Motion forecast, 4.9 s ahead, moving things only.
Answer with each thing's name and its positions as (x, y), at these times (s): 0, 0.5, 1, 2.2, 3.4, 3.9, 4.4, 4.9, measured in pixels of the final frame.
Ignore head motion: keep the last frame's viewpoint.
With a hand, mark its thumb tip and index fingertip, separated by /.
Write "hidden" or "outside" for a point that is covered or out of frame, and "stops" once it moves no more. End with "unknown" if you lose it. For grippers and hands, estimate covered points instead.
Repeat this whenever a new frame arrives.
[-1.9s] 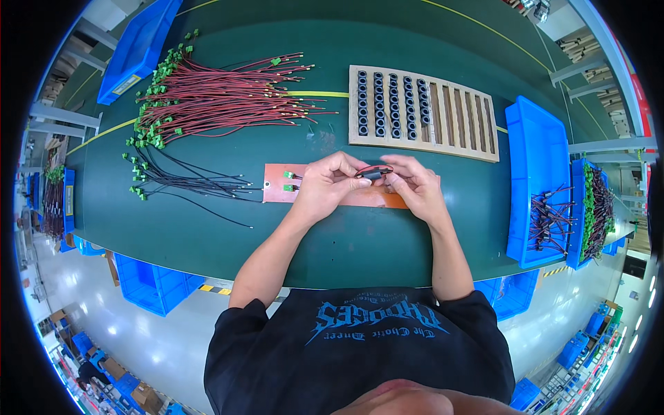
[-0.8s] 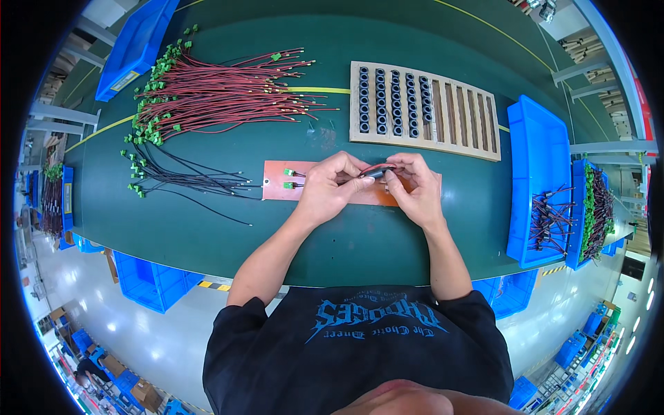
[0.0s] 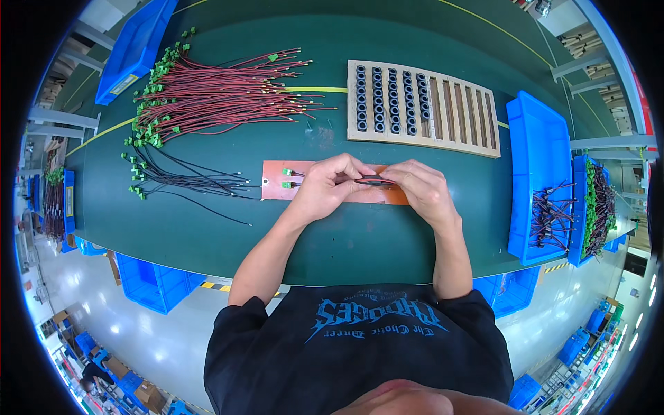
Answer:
left hand: (361, 183)/(356, 182) (361, 182)/(356, 177) (360, 185)/(360, 181) (382, 177)/(386, 170) (376, 175)/(383, 166) (379, 173)/(382, 172) (377, 176)/(382, 173) (376, 178)/(380, 175)
right hand: (396, 180)/(389, 173) (404, 169)/(404, 152) (394, 170)/(394, 167) (394, 169)/(393, 168) (391, 171)/(390, 163) (389, 175)/(387, 169) (393, 172)/(385, 170) (395, 168)/(384, 170)

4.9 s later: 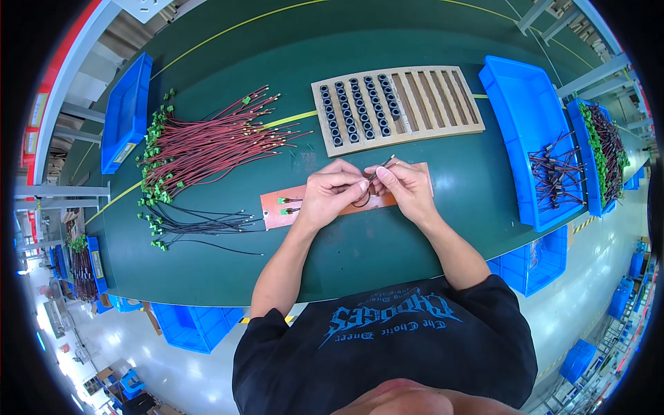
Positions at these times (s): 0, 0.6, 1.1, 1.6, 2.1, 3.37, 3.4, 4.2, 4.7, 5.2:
left hand: (363, 186)/(367, 182) (352, 183)/(358, 180) (349, 181)/(356, 182) (353, 191)/(355, 189) (353, 186)/(351, 186) (358, 193)/(359, 188) (359, 195)/(360, 186) (365, 200)/(365, 179) (364, 201)/(363, 182) (366, 199)/(361, 189)
right hand: (378, 172)/(369, 176) (373, 172)/(370, 175) (380, 167)/(376, 172) (386, 164)/(380, 170) (384, 166)/(380, 171) (386, 176)/(383, 179) (388, 177)/(386, 178) (391, 182)/(396, 180) (396, 177)/(400, 178) (398, 176)/(401, 177)

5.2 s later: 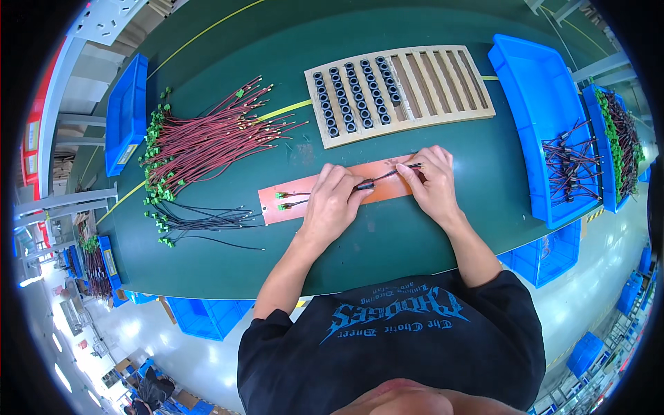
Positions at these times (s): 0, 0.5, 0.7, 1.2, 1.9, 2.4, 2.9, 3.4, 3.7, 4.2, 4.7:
red and black wire pair with green connectors and ferrite core: (364, 185) (363, 184) (363, 187) (360, 188) (364, 186) (369, 184) (365, 187) (373, 176) (363, 187) (366, 179) (381, 173)
left hand: (366, 191)/(361, 181) (363, 193)/(357, 182) (365, 194)/(356, 184) (362, 196)/(354, 186) (363, 194)/(354, 188) (366, 193)/(358, 183) (365, 195)/(360, 182) (392, 177)/(388, 169) (397, 179)/(386, 177) (368, 182)/(368, 171) (380, 180)/(379, 167)
right hand: (400, 167)/(404, 167) (400, 169)/(405, 170) (397, 173)/(403, 173) (394, 173)/(398, 172) (401, 168)/(406, 167) (404, 166)/(406, 165) (400, 167)/(402, 166) (401, 165)/(404, 164) (400, 169)/(405, 169) (402, 160)/(406, 159) (409, 156)/(414, 167)

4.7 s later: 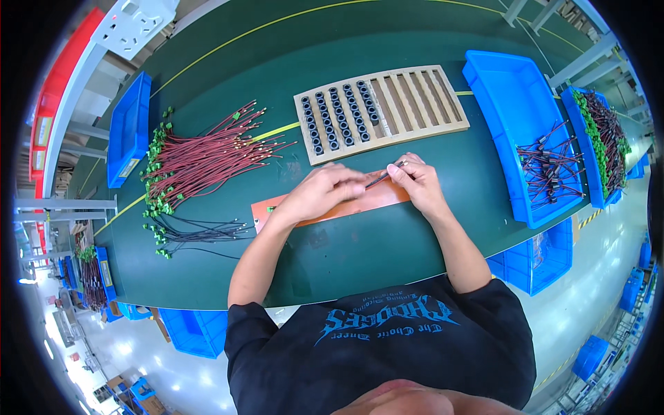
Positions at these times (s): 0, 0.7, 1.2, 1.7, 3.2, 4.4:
red and black wire pair with green connectors and ferrite core: (363, 187) (357, 186) (335, 169) (355, 122) hidden hidden
left hand: (362, 193)/(361, 181) (356, 180)/(351, 183) (328, 160)/(338, 170) (350, 114)/(355, 128) (406, 229)/(416, 226) (510, 189)/(517, 187)
right hand: (389, 170)/(395, 180) (379, 168)/(382, 179) (366, 76)/(351, 102) (374, 58)/(366, 78) (466, 271)/(464, 268) (433, 305)/(441, 296)

